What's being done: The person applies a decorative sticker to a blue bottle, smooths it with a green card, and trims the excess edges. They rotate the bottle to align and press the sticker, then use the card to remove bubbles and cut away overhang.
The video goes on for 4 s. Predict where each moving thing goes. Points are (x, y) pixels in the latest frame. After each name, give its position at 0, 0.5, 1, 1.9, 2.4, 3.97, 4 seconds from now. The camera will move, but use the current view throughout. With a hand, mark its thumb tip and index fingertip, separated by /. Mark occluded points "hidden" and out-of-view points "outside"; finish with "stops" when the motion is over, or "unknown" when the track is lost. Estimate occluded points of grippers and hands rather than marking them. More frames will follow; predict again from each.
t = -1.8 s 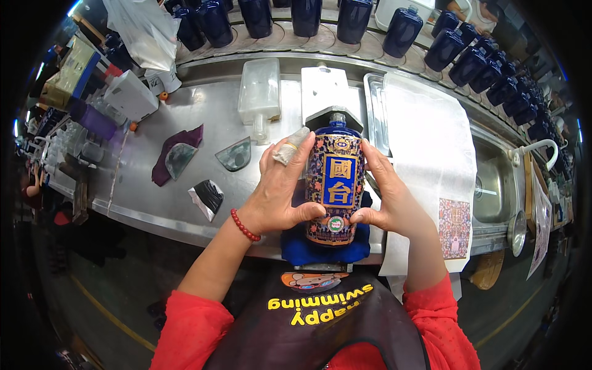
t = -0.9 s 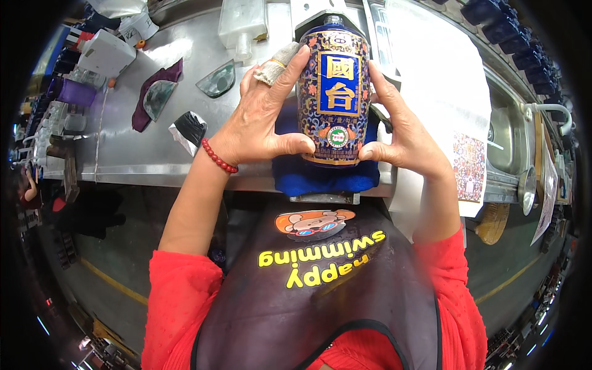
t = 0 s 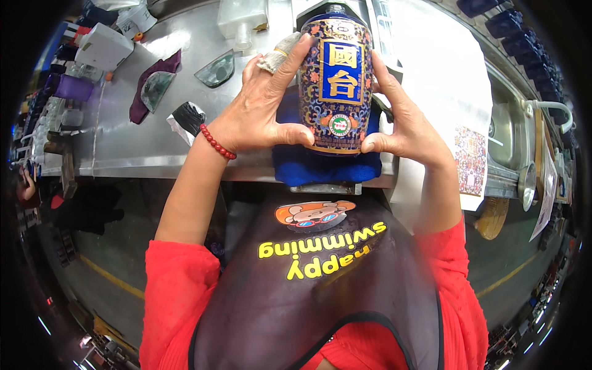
green scraper card: (383, 107) (384, 105) (382, 97) (380, 95) (337, 141) (388, 101) (382, 102)
left hand: (313, 152)/(310, 42) (316, 150)/(311, 43) (320, 141)/(304, 36) (318, 140)/(304, 34) (309, 139)/(283, 41) (334, 156)/(303, 76) (333, 157)/(297, 77)
right hand: (358, 163)/(371, 54) (360, 161)/(372, 54) (358, 157)/(368, 45) (361, 152)/(368, 47) (357, 130)/(354, 121) (384, 83)/(384, 84) (385, 83)/(383, 85)

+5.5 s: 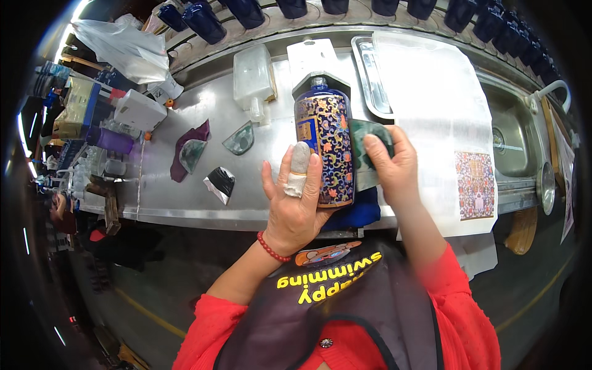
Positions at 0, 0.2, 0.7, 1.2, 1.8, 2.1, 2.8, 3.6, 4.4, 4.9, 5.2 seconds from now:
green scraper card: (368, 152) (359, 135) (353, 121) (377, 131) (376, 132) (382, 138) (375, 147) (353, 229) (363, 201) (354, 225) (346, 225)
left hand: (340, 201)/(314, 154) (339, 202)/(313, 154) (341, 206)/(302, 149) (326, 190)/(323, 119) (353, 249)/(359, 196) (361, 205)/(347, 146) (338, 212)/(307, 144) (334, 204)/(295, 145) (333, 202)/(298, 141) (318, 190)/(297, 140) (333, 214)/(298, 145)
right hand: (358, 134)/(360, 136) (358, 123)/(361, 122) (353, 104)/(356, 105) (378, 115)/(375, 114) (372, 117)/(372, 118) (382, 122)/(379, 122) (370, 133)/(371, 129) (366, 226)/(359, 222) (371, 208)/(366, 197) (367, 221)/(355, 213) (358, 230)/(346, 220)

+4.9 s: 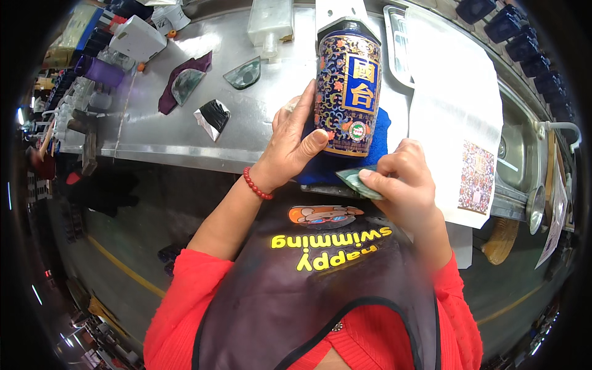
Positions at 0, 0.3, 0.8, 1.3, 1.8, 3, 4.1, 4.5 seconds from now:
green scraper card: (360, 183) (352, 181) (395, 139) (391, 140) (399, 134) (397, 130) (397, 130) (398, 118)
left hand: (328, 136)/(311, 83) (338, 167)/(313, 86) (337, 140)/(312, 81) (336, 141)/(311, 82) (365, 180)/(334, 96) (358, 103)/(325, 42) (356, 96)/(331, 40) (350, 92)/(325, 40)
right hand: (372, 182)/(365, 170) (362, 190)/(354, 175) (401, 131)/(400, 122) (394, 131)/(395, 120) (403, 126)/(406, 112) stops

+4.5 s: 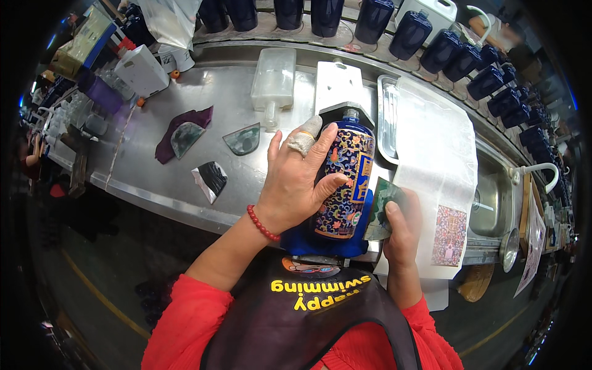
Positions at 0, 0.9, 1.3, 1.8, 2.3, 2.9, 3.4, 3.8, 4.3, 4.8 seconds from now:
green scraper card: (384, 198) (388, 175) (351, 229) (402, 169) (379, 168) (358, 214) (356, 189) (358, 139) (357, 205) (377, 170)
left hand: (346, 182)/(328, 125) (343, 215)/(326, 140) (334, 234)/(311, 168) (349, 224)/(345, 155) (343, 185)/(338, 127) (331, 232)/(309, 176) (330, 236)/(305, 176) (330, 233)/(307, 170) (324, 233)/(302, 171) (324, 229)/(305, 170)

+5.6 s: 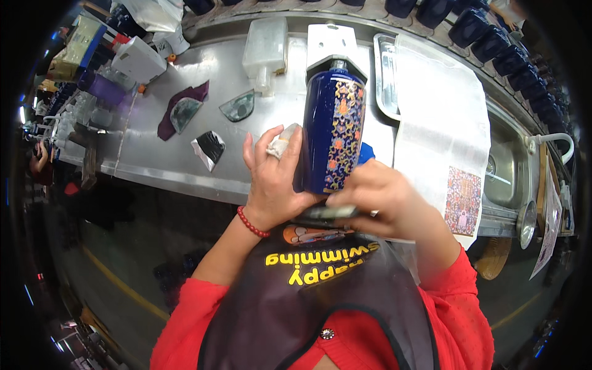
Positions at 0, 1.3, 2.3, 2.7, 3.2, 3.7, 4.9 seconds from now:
green scraper card: (331, 212) (366, 138) (371, 105) (363, 102) (350, 125) (342, 129) (372, 147)
left hand: (331, 193)/(297, 128) (340, 191)/(299, 131) (335, 194)/(300, 134) (333, 195)/(299, 133) (337, 193)/(298, 132) (335, 193)/(302, 130) (333, 198)/(325, 145)
right hand: (352, 202)/(345, 187) (367, 126)/(367, 98) (370, 89)/(365, 71) (368, 85)/(363, 68) (353, 108)/(355, 92) (345, 113)/(348, 94) (368, 149)/(372, 137)

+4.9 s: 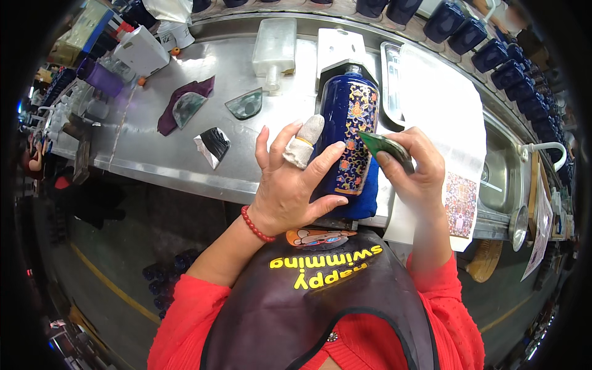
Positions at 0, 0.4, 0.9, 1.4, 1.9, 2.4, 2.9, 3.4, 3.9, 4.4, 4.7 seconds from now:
left hand: (343, 199)/(339, 147) (329, 140)/(321, 112) (332, 138)/(322, 104) (334, 139)/(325, 99) (335, 140)/(327, 98) (333, 140)/(327, 98) (329, 145)/(321, 97) (331, 147)/(320, 98) (333, 142)/(318, 96) (332, 145)/(318, 96) (329, 148)/(318, 96)

